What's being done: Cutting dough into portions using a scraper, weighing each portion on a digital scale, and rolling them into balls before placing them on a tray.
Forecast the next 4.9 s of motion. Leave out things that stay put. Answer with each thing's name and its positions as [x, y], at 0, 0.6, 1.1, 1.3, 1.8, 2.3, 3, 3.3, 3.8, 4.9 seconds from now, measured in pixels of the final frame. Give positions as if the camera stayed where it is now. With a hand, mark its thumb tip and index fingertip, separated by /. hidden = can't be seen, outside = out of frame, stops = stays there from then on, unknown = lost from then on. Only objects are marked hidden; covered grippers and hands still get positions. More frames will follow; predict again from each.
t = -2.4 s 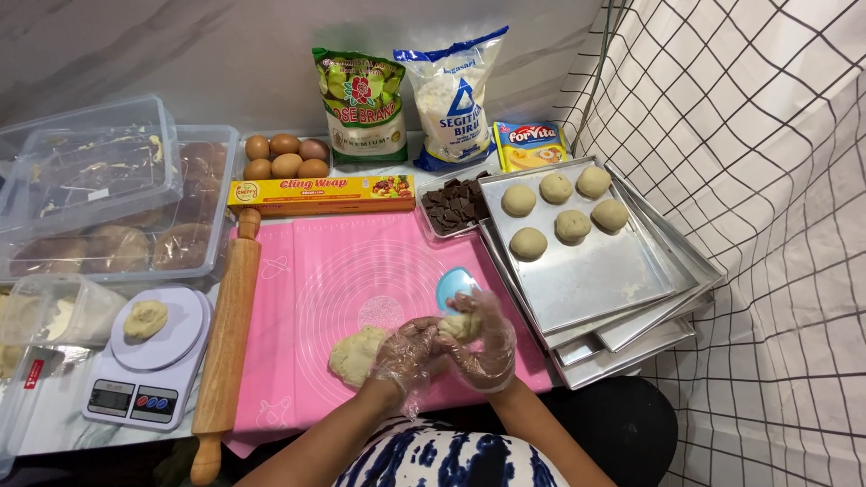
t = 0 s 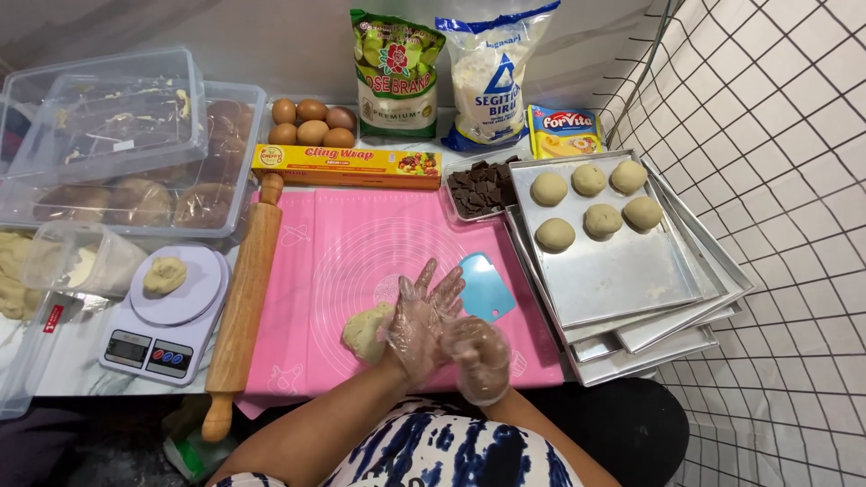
small pale dough ball: hidden [446, 324] [439, 313] [461, 308] [498, 288] [496, 291] [490, 295] [486, 298] [498, 290] [485, 255]
small pale dough portion: [165, 276] [165, 276] [165, 276] [165, 276] [165, 276] [165, 276] [165, 271] [115, 268] [327, 262] [381, 274]
left hand: [398, 277]/[431, 258] [441, 297]/[471, 293] [432, 292]/[442, 265] [411, 296]/[412, 265] [241, 297]/[229, 275] [205, 284]/[145, 259] [179, 269]/[157, 266] [124, 260]/[111, 259] [345, 266]/[326, 249] [393, 285]/[389, 262]
right hand: [491, 347]/[470, 333] [440, 351]/[451, 300] [435, 329]/[437, 307] [453, 318]/[467, 291] [493, 288]/[503, 268] [489, 290]/[499, 270] [480, 287]/[479, 283] [491, 285]/[496, 272] [486, 294]/[488, 279] [492, 264]/[500, 250]

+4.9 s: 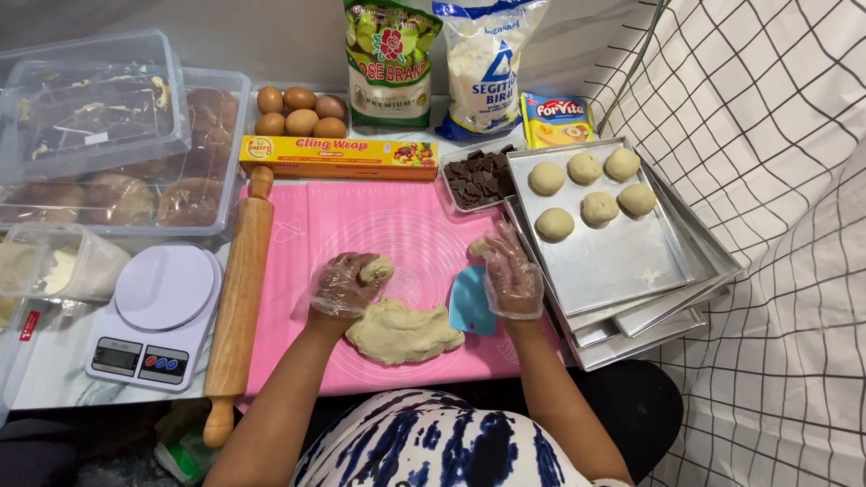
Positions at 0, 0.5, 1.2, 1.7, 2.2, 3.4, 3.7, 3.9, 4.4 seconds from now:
small pale dough portion: [375, 271] [378, 270] [379, 275] [375, 276] [342, 260] [368, 267] [366, 266] [369, 266] [325, 270]
blue plastic dough scraper: [472, 299] [459, 291] [413, 260] [377, 247] [382, 236] [485, 247] [517, 251] [505, 262] [461, 280]
left hand: [386, 280]/[381, 257] [393, 284]/[383, 257] [386, 284]/[380, 268] [386, 283]/[381, 271] [353, 257]/[340, 252] [351, 262]/[346, 252] [351, 261]/[349, 250] [349, 261]/[349, 248] [307, 276]/[315, 259]
right hand: [488, 258]/[496, 243] [447, 306]/[500, 241] [418, 266]/[418, 241] [376, 269]/[372, 239] [385, 251]/[392, 214] [475, 253]/[488, 228] [506, 252]/[529, 223] [498, 259]/[516, 230] [465, 275]/[478, 254]

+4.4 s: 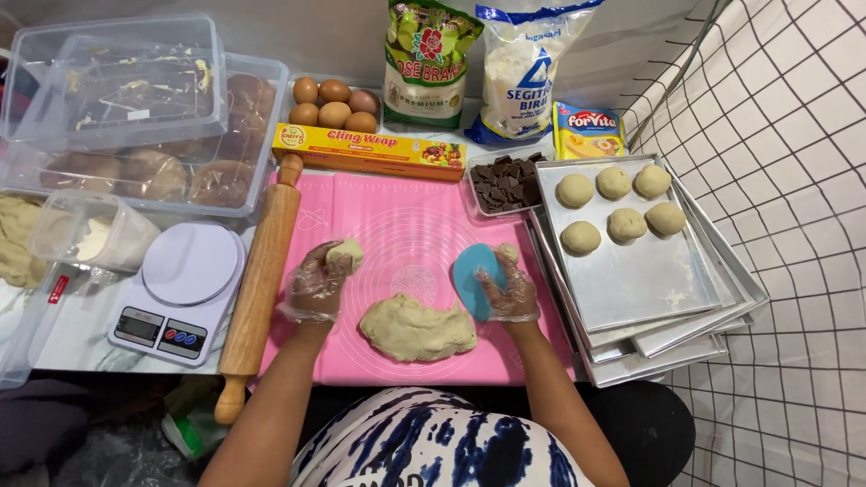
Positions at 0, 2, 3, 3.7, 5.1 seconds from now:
small pale dough portion: [344, 256] [198, 276] [198, 276] [333, 264] [382, 268]
blue plastic dough scraper: [478, 279] [477, 279] [474, 280] [488, 274] [454, 293]
left hand: [327, 260]/[336, 244] [19, 345]/outside [227, 285]/[195, 254] [323, 273]/[331, 256] [297, 269]/[346, 243]
right hand: [480, 275]/[495, 255] [518, 275]/[498, 263] [488, 280]/[497, 257] [485, 272]/[496, 264] [456, 303]/[449, 287]

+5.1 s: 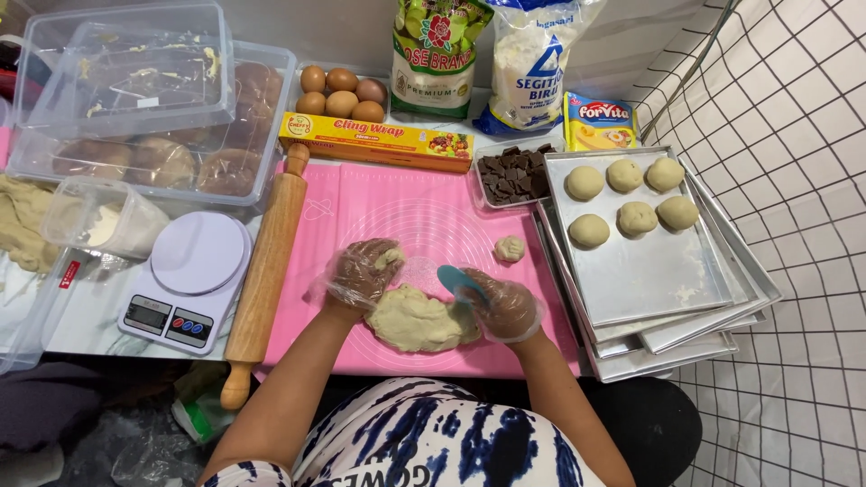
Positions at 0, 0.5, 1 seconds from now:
blue plastic dough scraper: [461, 284] [444, 283] [508, 260]
left hand: [304, 258]/[353, 232] [306, 275]/[356, 241] [300, 282]/[354, 247]
right hand: [463, 294]/[456, 278] [467, 285]/[450, 279] [520, 260]/[536, 244]

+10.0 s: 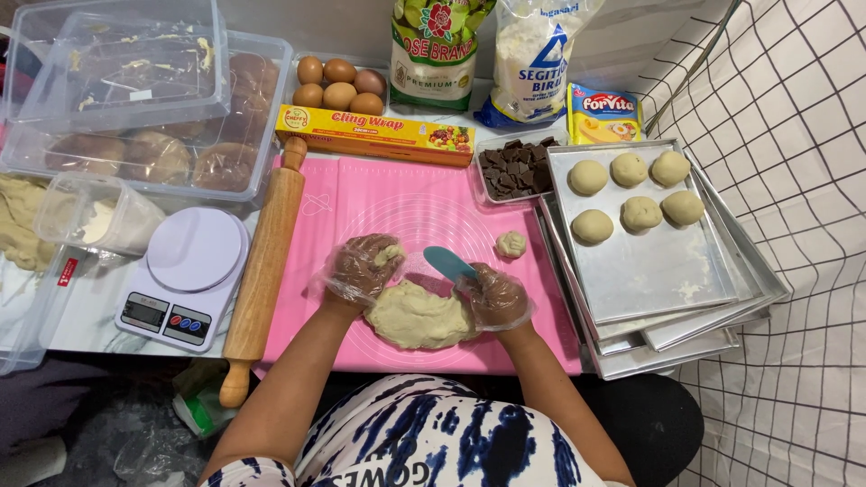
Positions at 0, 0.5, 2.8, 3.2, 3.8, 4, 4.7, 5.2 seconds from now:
blue plastic dough scraper: [451, 265] [454, 265] [431, 281] [423, 287] [452, 265] [468, 258] [447, 282] [451, 262]
left hand: [318, 265]/[359, 234] [398, 264]/[390, 251] [342, 263]/[366, 242] [386, 269]/[380, 258] [393, 265]/[387, 253] [395, 263]/[389, 250] [379, 259]/[377, 243] [394, 268]/[387, 256]
right hand: [466, 288]/[464, 270] [465, 285]/[462, 275] [457, 283]/[439, 288] [439, 301]/[439, 302] [459, 282]/[463, 278] [473, 273]/[480, 275] [471, 296]/[468, 289] [461, 280]/[460, 276]

